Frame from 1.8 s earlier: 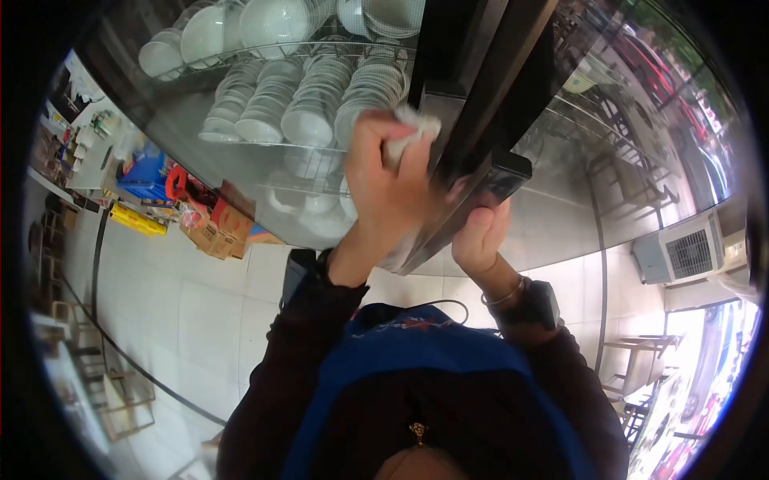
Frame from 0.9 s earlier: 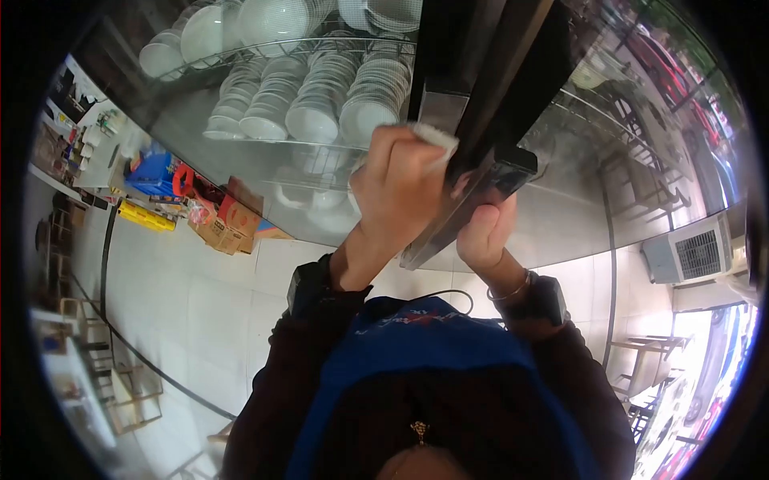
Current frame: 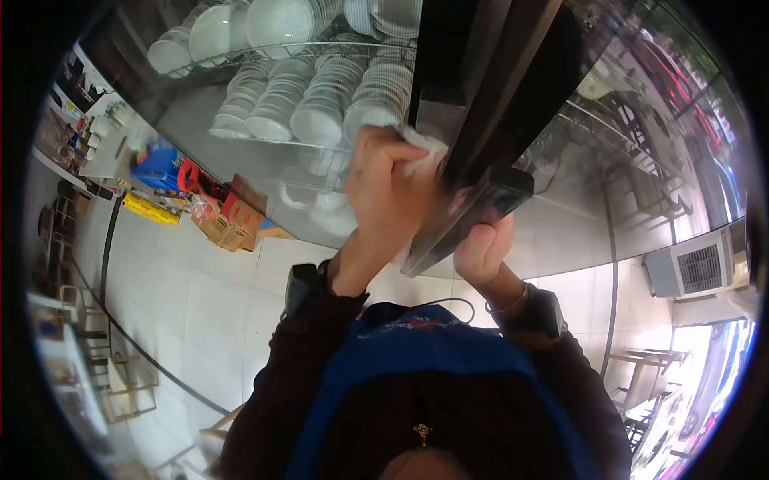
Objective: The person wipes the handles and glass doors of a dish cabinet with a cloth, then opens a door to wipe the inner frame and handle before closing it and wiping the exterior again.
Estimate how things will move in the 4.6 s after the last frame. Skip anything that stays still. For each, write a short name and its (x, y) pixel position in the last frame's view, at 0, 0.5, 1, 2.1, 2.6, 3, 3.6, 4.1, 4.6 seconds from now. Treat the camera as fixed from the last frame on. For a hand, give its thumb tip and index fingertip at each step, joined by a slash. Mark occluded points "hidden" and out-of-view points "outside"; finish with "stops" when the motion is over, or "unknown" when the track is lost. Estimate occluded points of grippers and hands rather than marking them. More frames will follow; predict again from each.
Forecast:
white cloth: (422, 152) (422, 114) (410, 81) (373, 140) (321, 245) (304, 285) (435, 356) (456, 392) (453, 394)
glass cabinet door with steel handle: (288, 146) (288, 146) (288, 146) (288, 146) (288, 146) (288, 146) (288, 146) (267, 179) (246, 224)
glass cabinet door with steel handle: (589, 166) (584, 164) (583, 162) (560, 187) (532, 199) (507, 293) stops
left hand: (439, 148)/(419, 149) (453, 129)/(427, 93) (417, 84)/(412, 89) (374, 132)/(368, 121) (395, 233)/(391, 232) (370, 283)/(379, 279) (392, 147)/(402, 135) (415, 150)/(415, 133) (298, 295)/(334, 270)
right hand: (478, 233)/(473, 190) (476, 230)/(467, 188) (470, 220)/(466, 182) (481, 212)/(462, 188) (472, 208)/(462, 177) (414, 292)/(439, 258) (424, 359)/(433, 346) (453, 395)/(455, 384) (453, 397)/(452, 385)

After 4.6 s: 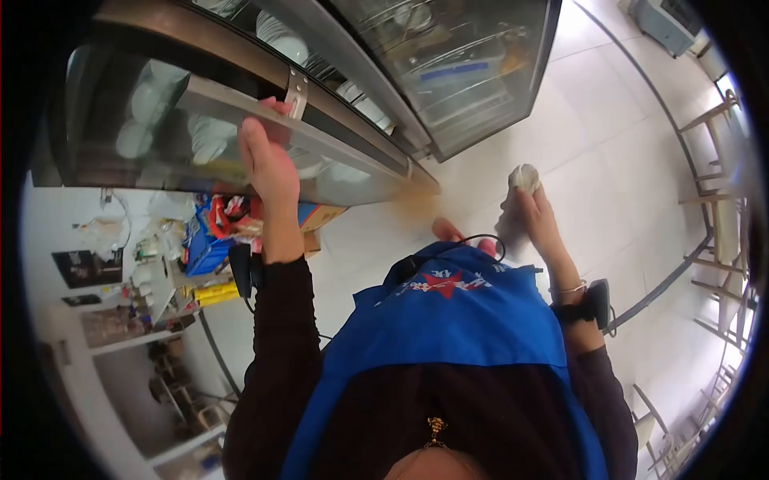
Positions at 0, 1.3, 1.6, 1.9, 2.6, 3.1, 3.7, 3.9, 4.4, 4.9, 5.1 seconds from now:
white cloth: (520, 186) (287, 227) (296, 232) (251, 237) (258, 232) (245, 228) (293, 224) (260, 214) (232, 210) (274, 200) (189, 187)
glass cabinet door with steel handle: (222, 150) (169, 164) (167, 163) (168, 160) (167, 160) (170, 156) (168, 155) (169, 152) (167, 154) (172, 146) (172, 148)
left hand: (241, 123)/(267, 101) (187, 255)/(223, 183) (189, 257)/(222, 187) (190, 252)/(221, 185) (192, 256)/(225, 184) (191, 244)/(227, 177) (194, 242)/(227, 172) (194, 241)/(229, 171) (195, 231)/(234, 170) (203, 218)/(229, 160) (244, 208)/(231, 172)
right hand: (520, 186)/(515, 181) (306, 243)/(296, 230) (313, 237)/(306, 225) (273, 245)/(260, 233) (282, 238)/(271, 235) (269, 234)/(254, 227) (314, 226)/(306, 220) (282, 221)/(272, 211) (250, 213)/(243, 203) (280, 207)/(277, 190) (207, 201)/(197, 181)

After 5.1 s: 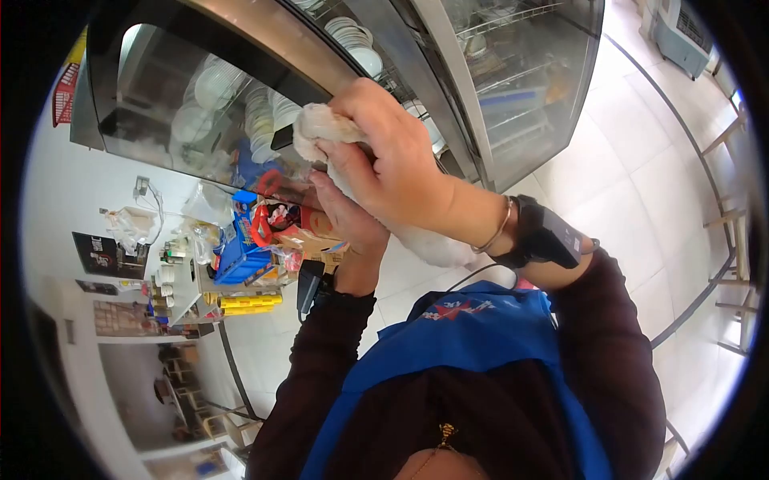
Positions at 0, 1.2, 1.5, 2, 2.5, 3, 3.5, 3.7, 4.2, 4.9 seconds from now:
white cloth: (322, 132) (355, 149) (420, 160) (484, 176) (479, 211) (451, 223) (499, 212) (485, 217) (500, 224) (465, 213)
glass cabinet door with steel handle: (246, 130) (252, 115) (294, 102) (312, 105) (399, 151) (403, 170) (409, 173) (403, 177) (387, 180) (391, 176)
left hand: (350, 180)/(331, 150) (294, 162)/(334, 119) (282, 115)/(322, 66) (288, 111)/(344, 86) (290, 107)/(330, 77) (313, 96)/(316, 87) (332, 103)/(323, 88) (323, 102)/(313, 88) (271, 104)/(292, 91) (284, 110)/(301, 101)
right hand: (335, 153)/(337, 126) (366, 161)/(373, 141) (456, 201)/(458, 192) (425, 171)/(428, 156) (475, 209)/(478, 213) (459, 214)/(460, 217) (454, 207)/(458, 201) (463, 221)/(465, 220) (455, 200)/(458, 200) (462, 213)/(464, 214)

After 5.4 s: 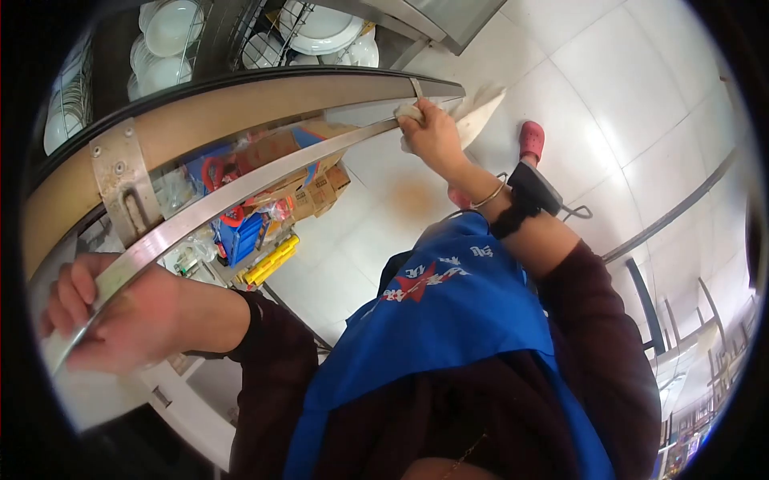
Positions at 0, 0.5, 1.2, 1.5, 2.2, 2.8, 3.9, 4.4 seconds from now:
white cloth: (466, 122) (401, 118) (392, 129) (348, 166) (476, 125) (460, 94) (406, 45) hidden
glass cabinet door with steel handle: (228, 186) (225, 179) (219, 165) (218, 164) (235, 157) (242, 161) (139, 148) (182, 101)
left hand: (62, 358)/(57, 328) (54, 352)/(50, 309) unknown
right hand: (399, 117)/(406, 116) (387, 124)/(398, 115) (383, 133)/(389, 128) (349, 133)/(347, 137) (434, 106)/(438, 108) (422, 99)/(426, 96) (392, 49)/(400, 35) unknown

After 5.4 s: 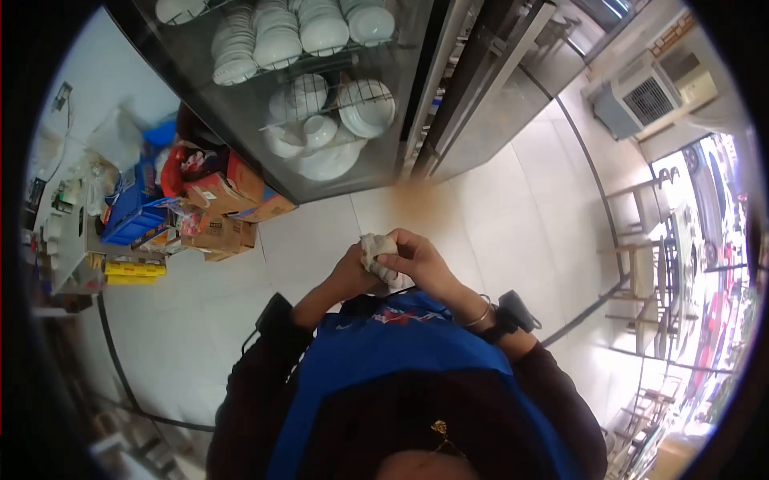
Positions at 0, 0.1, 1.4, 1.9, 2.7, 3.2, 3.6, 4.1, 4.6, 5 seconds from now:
white cloth: (380, 256) (385, 267) (363, 322) (378, 306) (353, 288) (320, 264) (330, 253) (405, 213) (501, 68) (502, 54)
glass cabinet door with steel handle: (511, 90) (511, 90) (511, 90) (511, 90) (511, 90) (534, 56) (527, 51) (511, 50) stops
left hand: (383, 270)/(384, 246) (384, 296)/(389, 280) (356, 345)/(352, 340) (374, 315)/(370, 306) (353, 299)/(345, 290) (320, 273)/(313, 265) (330, 263)/(324, 256) (389, 205)/(382, 191) (503, 10)/(485, 1) (495, 7)/(481, 4)
right hand: (383, 257)/(381, 255) (393, 269)/(390, 264) (491, 312)/(488, 312) (489, 346)/(487, 348) (525, 99)/(554, 87) (438, 43)/(498, 30) (436, 26)/(494, 20) (448, 115)/(466, 80) (551, 283)/(550, 286) (527, 309)/(524, 313)

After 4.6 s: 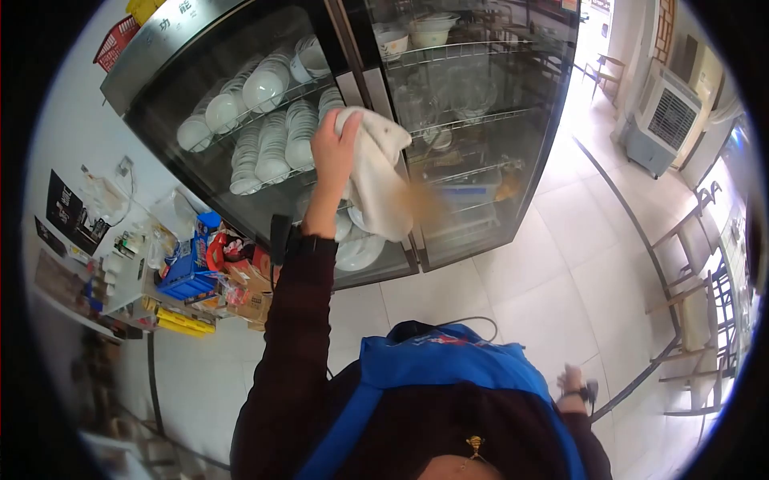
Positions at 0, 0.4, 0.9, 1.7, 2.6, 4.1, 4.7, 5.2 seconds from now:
white cloth: (379, 168) (407, 146) (394, 139) (399, 144) (394, 135) (403, 227) (386, 178) (372, 244)
left hand: (357, 116)/(347, 112) (383, 103)/(371, 107) (374, 94)/(363, 97) (382, 100)/(372, 101) (377, 94)/(366, 97) (391, 201)/(388, 198) (370, 148)/(361, 146) (365, 213)/(359, 214)
right hand: (564, 364)/(564, 367) (543, 393)/(540, 397) (550, 335)/(550, 336) (527, 323)/(529, 323) (524, 332)/(525, 331) (529, 328)/(531, 327) (529, 317)/(531, 317) (540, 323)/(538, 325)

